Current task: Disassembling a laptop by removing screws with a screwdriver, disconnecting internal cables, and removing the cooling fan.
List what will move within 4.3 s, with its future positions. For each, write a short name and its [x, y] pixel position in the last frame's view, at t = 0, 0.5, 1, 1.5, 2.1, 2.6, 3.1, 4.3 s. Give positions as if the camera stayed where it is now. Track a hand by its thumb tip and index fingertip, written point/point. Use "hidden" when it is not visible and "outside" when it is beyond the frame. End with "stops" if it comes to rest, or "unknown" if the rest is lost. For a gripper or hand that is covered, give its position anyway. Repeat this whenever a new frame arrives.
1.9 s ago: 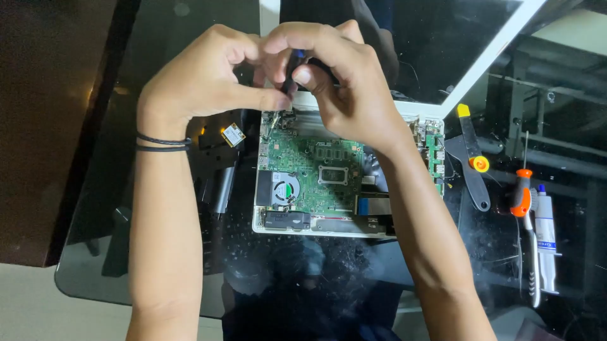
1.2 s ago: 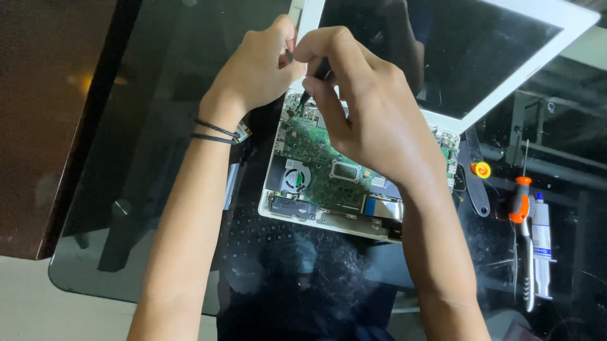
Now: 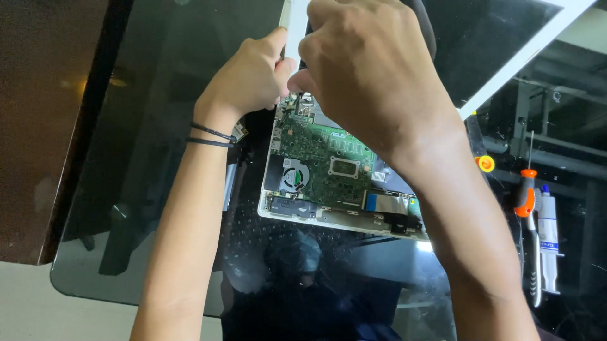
black precision screwdriver with blue cap: [303, 81] hidden hidden hidden hidden [304, 67] [298, 73] [305, 88]
left hand: [286, 60]/[283, 68] [281, 69]/[286, 80] [273, 77]/[278, 94] [279, 78]/[288, 64] [276, 78]/[289, 65] [290, 61]/[290, 62] [281, 63]/[276, 72] [300, 108]/[295, 106]
right hand: [291, 86]/[341, 77] [312, 59]/[317, 82] [318, 41]/[326, 88] [289, 60]/[305, 81] [290, 84]/[282, 78] [286, 77]/[265, 72] [282, 89]/[274, 71] [327, 85]/[309, 76]

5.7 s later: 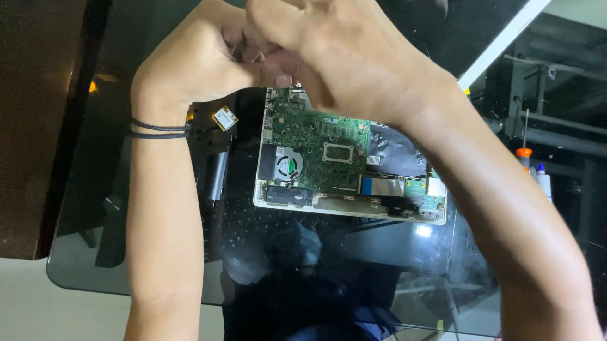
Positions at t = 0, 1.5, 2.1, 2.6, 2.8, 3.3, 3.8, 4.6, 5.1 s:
black precision screwdriver with blue cap: [289, 62] [295, 51] [291, 70] [289, 65] [288, 64] [296, 54] [299, 58] [291, 57] [293, 51]
left hand: [292, 82]/[266, 75] [292, 73]/[257, 67] [289, 77]/[292, 86] [286, 87]/[290, 72] [298, 85]/[270, 82] [311, 70]/[262, 61] [298, 76]/[297, 70] [291, 81]/[284, 76] [287, 78]/[288, 71]
right hand: [294, 47]/[279, 43] [286, 40]/[285, 16] [302, 51]/[277, 30] [332, 91]/[255, 27] [329, 76]/[268, 3] [292, 38]/[295, 12] [314, 34]/[299, 18] [318, 54]/[257, 4] [295, 35]/outside

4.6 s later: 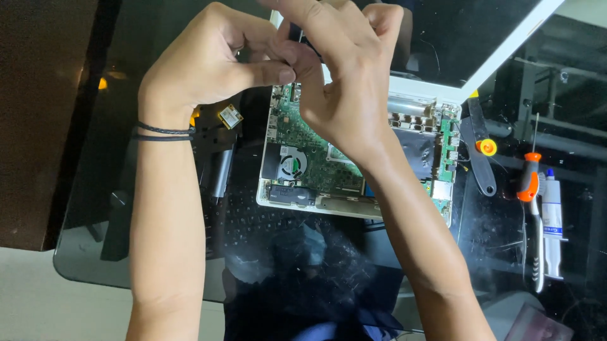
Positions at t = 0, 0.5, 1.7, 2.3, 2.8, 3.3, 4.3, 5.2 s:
black precision screwdriver with blue cap: [297, 55] [299, 49] [312, 54] [395, 19] [398, 21] [402, 30] [362, 50] [304, 79]
left hand: [297, 79]/[290, 74] [294, 76]/[294, 69] [300, 80]/[299, 62] [288, 100]/[294, 86] [306, 91]/[302, 89] [308, 39]/[302, 46] [312, 59]/[310, 51] [297, 101]/[305, 104]
right hand: [324, 52]/[264, 1] [302, 32]/outside [314, 30]/outside outside outside outside [398, 5]/[402, 14] [303, 63]/[308, 47]

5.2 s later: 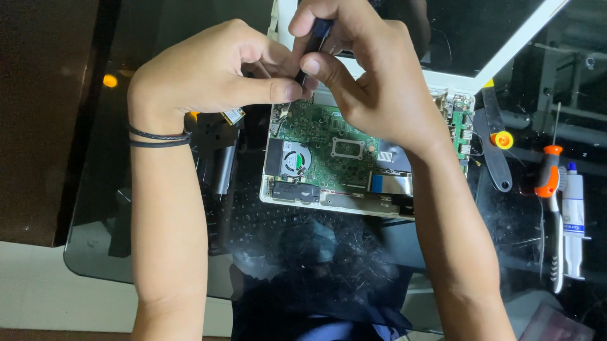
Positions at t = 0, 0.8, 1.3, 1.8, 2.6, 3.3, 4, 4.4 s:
black precision screwdriver with blue cap: [303, 72] [280, 90] [284, 93] [285, 71] [284, 71] [285, 73] [289, 76] [298, 86]
left hand: [297, 95]/[306, 98] [286, 116]/[262, 95] [285, 113]/[256, 95] [294, 107]/[265, 91] [293, 109]/[266, 90] [300, 112]/[278, 92] [297, 107]/[282, 94] [299, 105]/[302, 97]
right hand: [301, 55]/[306, 38] [285, 67]/[251, 55] [281, 77]/[260, 89] [259, 70]/[257, 47] [276, 65]/[273, 53] [283, 72]/[265, 54] [300, 53]/[267, 28] [301, 53]/[266, 23]

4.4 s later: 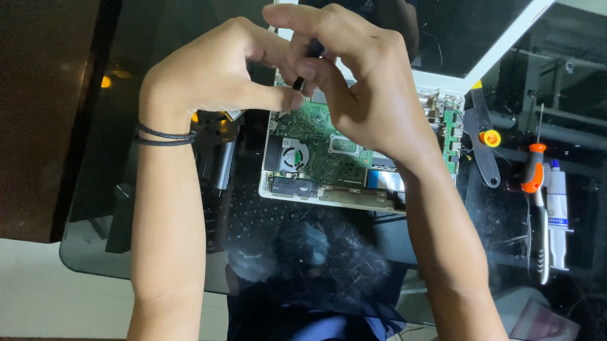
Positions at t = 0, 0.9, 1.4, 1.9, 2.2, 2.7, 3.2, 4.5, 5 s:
black precision screwdriver with blue cap: [301, 81] [309, 58] [302, 73] [300, 77] [316, 66] [305, 73] [306, 69] [398, 52] [382, 63]
left hand: [301, 100]/[303, 93] [309, 90]/[288, 83] [299, 102]/[300, 89] [299, 102]/[297, 91] [320, 97]/[298, 83] [309, 106]/[283, 90] [295, 99]/[288, 100] [313, 87]/[308, 86] [354, 103]/[337, 97]
right hand: [305, 48]/[274, 18] [293, 57]/[300, 14] [312, 56]/[270, 36] [328, 66]/[277, 44] [290, 56]/[293, 22] [307, 64]/[304, 50] [309, 73]/[290, 53] outside outside

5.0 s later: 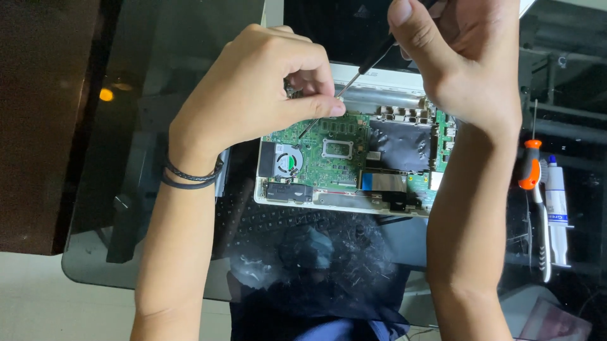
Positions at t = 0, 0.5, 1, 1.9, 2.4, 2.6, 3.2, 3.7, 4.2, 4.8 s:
black precision screwdriver with blue cap: [364, 68] [365, 73] [340, 86] [338, 87] [335, 89] [336, 89] [337, 87] [325, 90] [310, 92] [323, 87]
left hand: [341, 108]/[322, 103] [348, 116]/[324, 108] [330, 112]/[328, 106] [340, 103]/[320, 111] [332, 103]/[320, 111] [334, 101]/[328, 111] [337, 102]/[328, 108] [324, 107]/[325, 108] [313, 116]/[300, 105] [331, 113]/[307, 98]
right hand: outside [393, 7]/[406, 4] [349, 65]/[348, 52] [345, 66]/[343, 56] [345, 72]/[338, 57] [348, 72]/[340, 58] [346, 70]/[340, 56] [336, 83]/[317, 60] [298, 77]/[308, 72] [314, 75]/[316, 51]

